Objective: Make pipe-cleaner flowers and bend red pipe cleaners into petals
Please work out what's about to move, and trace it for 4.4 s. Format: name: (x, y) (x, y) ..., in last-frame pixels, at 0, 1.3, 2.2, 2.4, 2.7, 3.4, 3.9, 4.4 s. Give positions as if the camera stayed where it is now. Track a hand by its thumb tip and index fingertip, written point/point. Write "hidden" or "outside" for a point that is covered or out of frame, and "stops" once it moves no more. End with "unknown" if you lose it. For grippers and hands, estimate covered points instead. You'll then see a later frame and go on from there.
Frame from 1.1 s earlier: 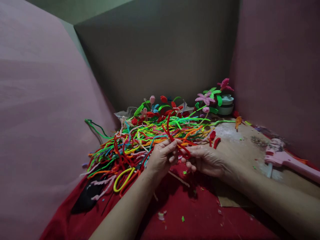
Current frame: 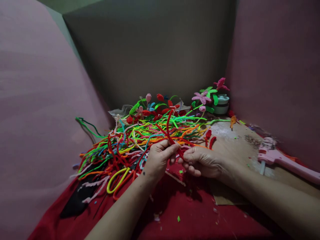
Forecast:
red pipe cleaner petal: (173, 143) (176, 145) (175, 144) (172, 145) (173, 145) (176, 145) (178, 144) (187, 151)
left hand: (179, 145)/(179, 150) (183, 149)/(184, 153) (180, 145)/(177, 153) (172, 140)/(170, 148) (175, 142)/(174, 149) (183, 148)/(179, 155) (179, 149)/(178, 154) (180, 154)/(179, 156)
right hand: (182, 159)/(182, 163) (183, 152)/(181, 160) (180, 155)/(186, 161) (179, 160)/(186, 165) (178, 156)/(180, 162) (179, 155)/(182, 160) (180, 152)/(182, 156) (183, 157)/(187, 162)

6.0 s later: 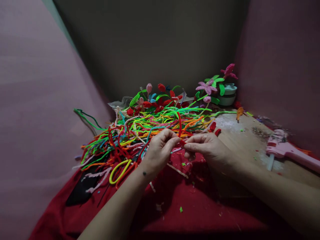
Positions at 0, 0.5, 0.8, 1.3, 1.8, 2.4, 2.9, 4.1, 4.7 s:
red pipe cleaner petal: (182, 139) (183, 135) (187, 143) (183, 143) (183, 146) (194, 139) (192, 139) (194, 142) (191, 140)
left hand: (179, 138)/(178, 143) (183, 144)/(183, 150) (183, 144)/(184, 149) (184, 140)/(182, 148) (185, 143)/(183, 148) (183, 136)/(183, 139) (198, 149)/(194, 158) (189, 146)/(195, 146) (187, 146)/(189, 145)
right hand: (185, 146)/(185, 151) (191, 145)/(183, 140) (189, 149)/(185, 150) (182, 148)/(182, 156) (182, 155)/(181, 159) (188, 136)/(188, 136) (189, 135)/(189, 136) (190, 134)/(193, 135) (188, 139)/(192, 141)

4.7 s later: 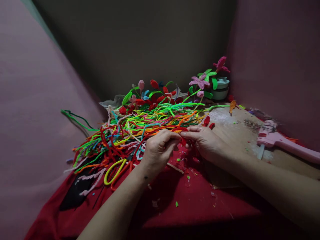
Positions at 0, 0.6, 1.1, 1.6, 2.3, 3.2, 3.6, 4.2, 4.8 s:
red pipe cleaner petal: (183, 136) (184, 138) (182, 137) (181, 139) (180, 138) (179, 129) (180, 130) (180, 136) (183, 137)
left hand: (179, 142)/(182, 141) (180, 147)/(184, 135) (184, 144)/(181, 144) (190, 150)/(181, 142) (180, 140)/(179, 143) (178, 138)/(177, 138) (177, 141)/(179, 139) (181, 141)/(179, 141) (179, 148)/(179, 147)
right hand: (181, 135)/(185, 137) (180, 137)/(184, 138) (180, 137)/(182, 139) (181, 134)/(185, 136) (181, 134)/(183, 137) (182, 130)/(184, 134) (180, 135)/(182, 141) (182, 130)/(182, 134) (184, 128)/(186, 132)

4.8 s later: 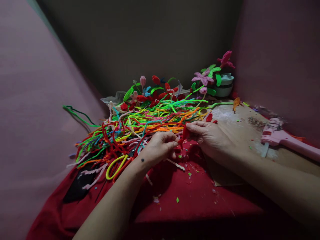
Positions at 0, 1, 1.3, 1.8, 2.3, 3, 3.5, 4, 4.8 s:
red pipe cleaner petal: (185, 133) (177, 134) (177, 135) (178, 141) (177, 140) (176, 140) (176, 137) (176, 137) (177, 140)
left hand: (181, 145)/(181, 144) (179, 135)/(179, 133) (179, 136)/(180, 134) (180, 137)/(178, 141) (176, 134)/(176, 138) (179, 134)/(170, 143) (184, 138)/(178, 145) (184, 138)/(176, 145) (179, 139)/(178, 145)
right hand: (186, 125)/(188, 129) (178, 140)/(181, 149) (177, 141)/(177, 150) (177, 147)/(180, 154) (176, 144)/(183, 150) (178, 142)/(178, 142) (183, 144)/(180, 148) (177, 146)/(178, 151) (176, 150)/(183, 154)

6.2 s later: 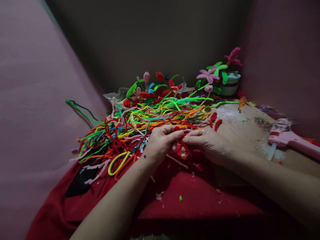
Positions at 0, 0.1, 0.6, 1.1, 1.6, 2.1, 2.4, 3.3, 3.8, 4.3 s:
red pipe cleaner petal: (179, 131) (179, 131) (182, 129) (187, 127) (192, 119) (189, 125) (187, 125) (187, 137) (189, 126) (192, 130)
left hand: (186, 132)/(182, 138) (186, 132)/(182, 139) (187, 133)/(186, 135) (178, 139)/(180, 144) (187, 132)/(188, 134) (196, 144)/(194, 151) (184, 133)/(184, 141) (185, 134)/(188, 139) (188, 137)/(187, 136) (185, 137)/(185, 136)
right hand: (182, 141)/(184, 147) (182, 142)/(182, 146) (182, 142)/(185, 145) (184, 135)/(191, 142) (188, 126)/(187, 128) (186, 132)/(189, 137) (185, 132)/(185, 135) (184, 148)/(191, 153) (185, 132)/(188, 133) (186, 134)/(185, 136)

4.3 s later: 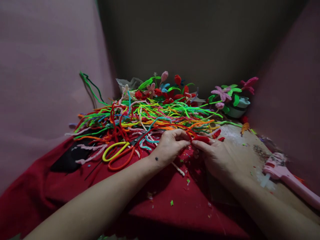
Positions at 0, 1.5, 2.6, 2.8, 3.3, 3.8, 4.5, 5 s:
red pipe cleaner petal: (201, 139) (203, 140) (207, 143) (202, 143) (211, 138) (244, 122) (243, 141) (243, 141)
left hand: (192, 144)/(192, 143) (194, 148)/(191, 149) (193, 147)/(189, 154) (184, 145)/(182, 151) (187, 140)/(183, 143) (222, 127)/(220, 134) (170, 122)/(168, 122) (170, 125)/(168, 127)
right hand: (194, 142)/(193, 143) (193, 144)/(192, 148) (196, 144)/(192, 147) (192, 144)/(190, 146) (198, 136)/(197, 145) (189, 171)/(196, 182) (183, 180)/(202, 182) (182, 177)/(197, 181)

